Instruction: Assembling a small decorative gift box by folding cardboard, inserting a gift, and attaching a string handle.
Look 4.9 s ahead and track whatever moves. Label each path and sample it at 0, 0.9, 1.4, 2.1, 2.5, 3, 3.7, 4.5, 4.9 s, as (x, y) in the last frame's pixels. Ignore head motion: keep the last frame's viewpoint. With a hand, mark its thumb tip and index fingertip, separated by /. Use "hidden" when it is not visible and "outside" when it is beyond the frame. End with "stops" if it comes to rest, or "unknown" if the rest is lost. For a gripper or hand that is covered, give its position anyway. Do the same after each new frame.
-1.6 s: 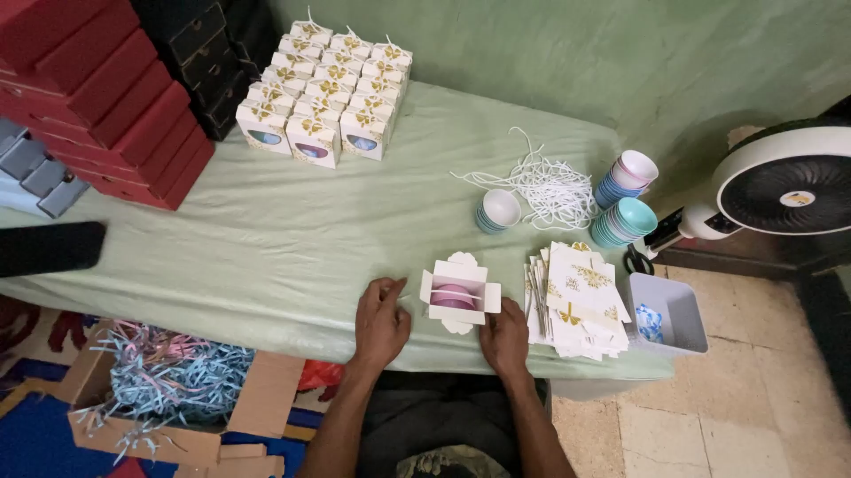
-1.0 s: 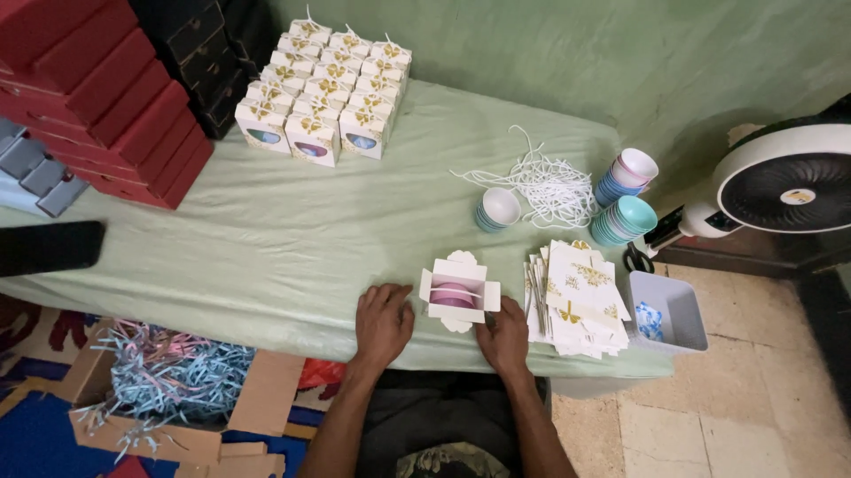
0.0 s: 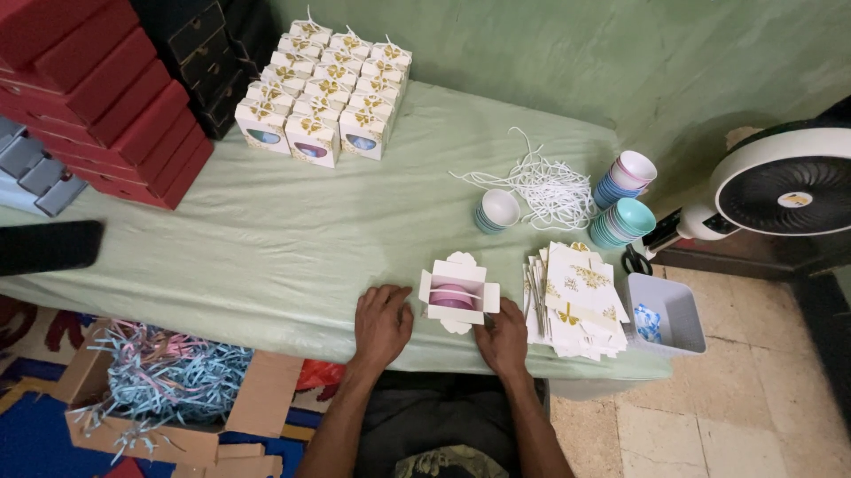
left hand: (405, 304)/(411, 292) (406, 304)/(410, 290) (405, 305)/(409, 289) (424, 320)/(389, 270) (425, 313)/(404, 273) (452, 326)/(437, 289) (446, 317)/(443, 297) (454, 295)/(445, 296) (452, 293)/(446, 293)
right hand: (476, 312)/(479, 319) (474, 314)/(482, 323) (474, 312)/(480, 320) (497, 332)/(518, 281) (513, 323)/(513, 296) (494, 320)/(497, 292) (468, 323)/(475, 297) (487, 271)/(492, 257) (471, 264)/(463, 260)

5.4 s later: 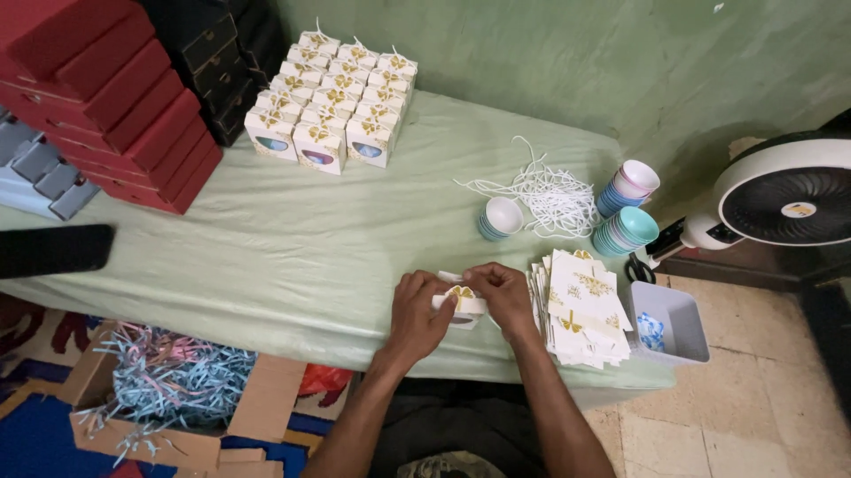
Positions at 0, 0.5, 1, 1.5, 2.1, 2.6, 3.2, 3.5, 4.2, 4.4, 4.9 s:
right hand: (462, 274)/(463, 274) (466, 283)/(466, 274) (469, 286)/(464, 272) (475, 287)/(472, 276) (473, 280)/(469, 269) (473, 272)/(467, 267) (472, 280)/(468, 267) (471, 282)/(467, 265) (471, 288)/(473, 268) (476, 286)/(480, 266) (478, 290)/(482, 273)

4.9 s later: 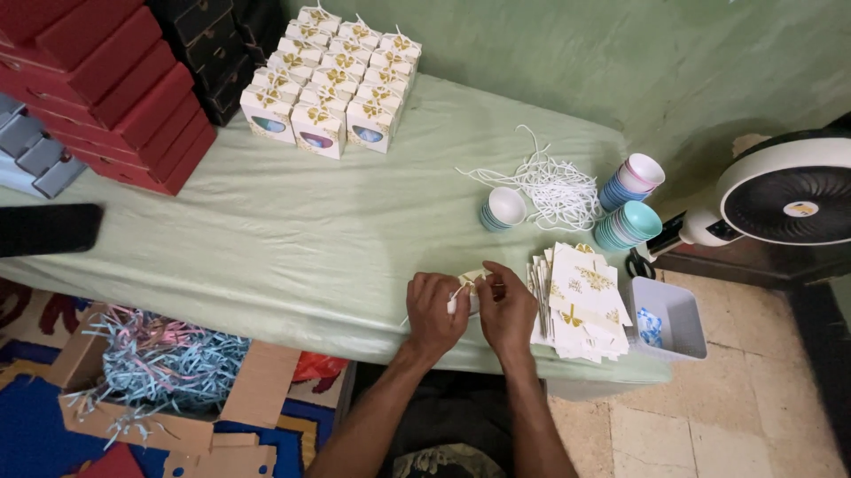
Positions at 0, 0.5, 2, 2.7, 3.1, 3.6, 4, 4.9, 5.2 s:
left hand: (470, 288)/(460, 291) (466, 284)/(462, 286) (468, 282)/(462, 284) (467, 279)/(462, 283) (462, 284)/(452, 289) (463, 284)/(453, 288) (460, 282)/(452, 289) (451, 292)/(445, 269) (453, 289)/(456, 269)
right hand: (481, 281)/(485, 265) (482, 280)/(479, 268) (478, 293)/(479, 273) (474, 299)/(472, 278) (479, 295)/(480, 275) (474, 301)/(476, 279) (481, 294)/(481, 275) (501, 276)/(506, 261) (486, 286)/(489, 260)

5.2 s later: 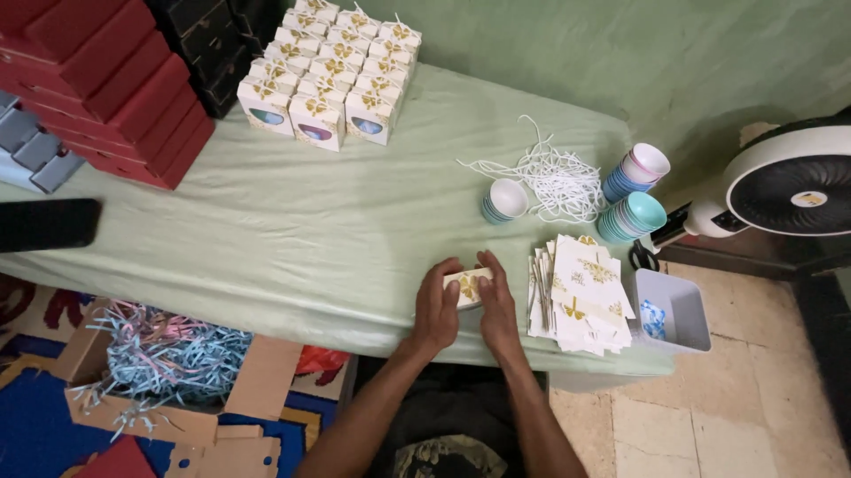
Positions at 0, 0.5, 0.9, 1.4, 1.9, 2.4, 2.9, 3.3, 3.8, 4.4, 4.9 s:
white string handle: (451, 279) (451, 279) (451, 279) (451, 279) (451, 279) (451, 279) (451, 279) (451, 279) (450, 279) (451, 279) (465, 269)
left hand: (453, 282)/(456, 262) (445, 271)/(455, 248) (445, 269)/(457, 256) (461, 276)/(458, 256) (458, 277)/(458, 260) (454, 278)/(448, 247) (415, 291)/(421, 271) (418, 300)/(415, 286) (401, 279)/(404, 277) (408, 264)/(404, 261) (461, 264)/(460, 258)
right hand: (487, 279)/(490, 253) (489, 275)/(484, 256) (487, 275)/(479, 263) (472, 273)/(477, 264) (470, 273)/(477, 265) (511, 271)/(497, 252) (499, 307)/(493, 281) (494, 305)/(493, 290) (507, 295)/(505, 291) (514, 280)/(513, 271) (497, 263)/(497, 253)

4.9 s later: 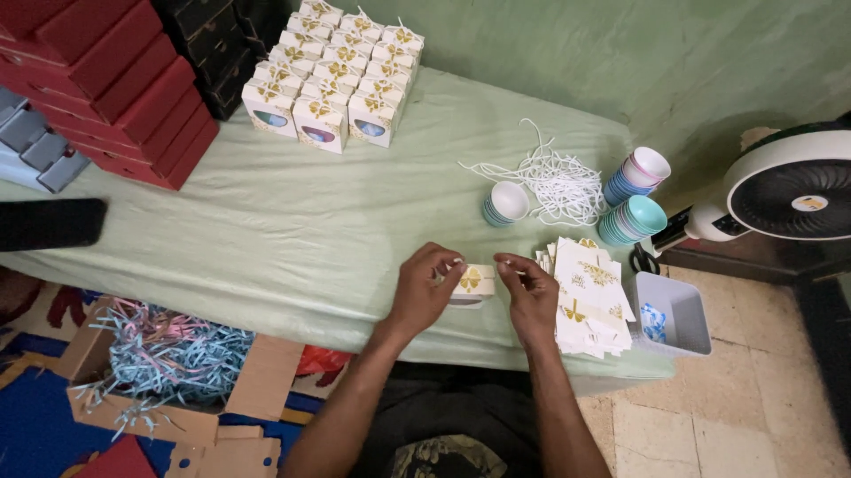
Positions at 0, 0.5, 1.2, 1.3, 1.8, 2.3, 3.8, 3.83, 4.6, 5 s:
white string handle: (467, 271) (481, 262) (479, 260) (481, 261) (476, 261) (481, 263) (476, 274) stops
left hand: (463, 265)/(462, 260) (474, 266)/(480, 263) (468, 266)/(480, 252) (467, 268)/(482, 252) (473, 270)/(480, 254) (472, 270)/(476, 263) (471, 265)/(468, 268) (470, 265)/(467, 267) (458, 264)/(456, 267) (456, 264)/(455, 269)
right hand: (498, 264)/(499, 255) (481, 267)/(486, 253) (483, 266)/(482, 257) (486, 262)/(485, 254) (475, 268)/(477, 260) (479, 262)/(480, 261) (469, 279)/(472, 272) (471, 277)/(471, 271) (492, 270)/(483, 270) (494, 270)/(486, 271)

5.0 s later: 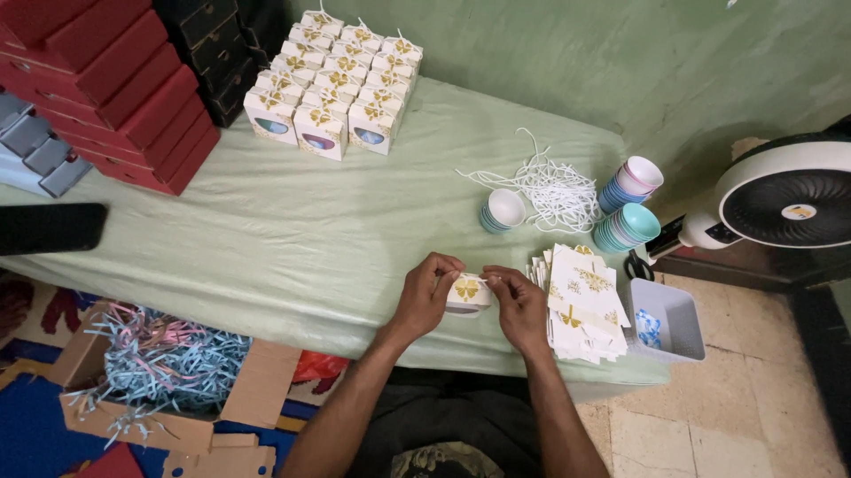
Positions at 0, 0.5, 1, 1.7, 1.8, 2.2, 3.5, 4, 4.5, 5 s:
left hand: (454, 270)/(453, 274) (456, 269)/(455, 273) (468, 269)/(458, 266) (469, 274)/(473, 268) (472, 276)/(474, 267) (474, 278)/(470, 263) (472, 278)/(470, 274) stops
right hand: (492, 276)/(483, 276) (486, 272)/(479, 268) (472, 272)/(478, 270) (478, 277)/(473, 267) (475, 276)/(472, 267) (475, 279)/(472, 274) (477, 273)/(480, 266) (469, 280)/(471, 274) (474, 281)/(473, 284) (470, 289)/(474, 283)

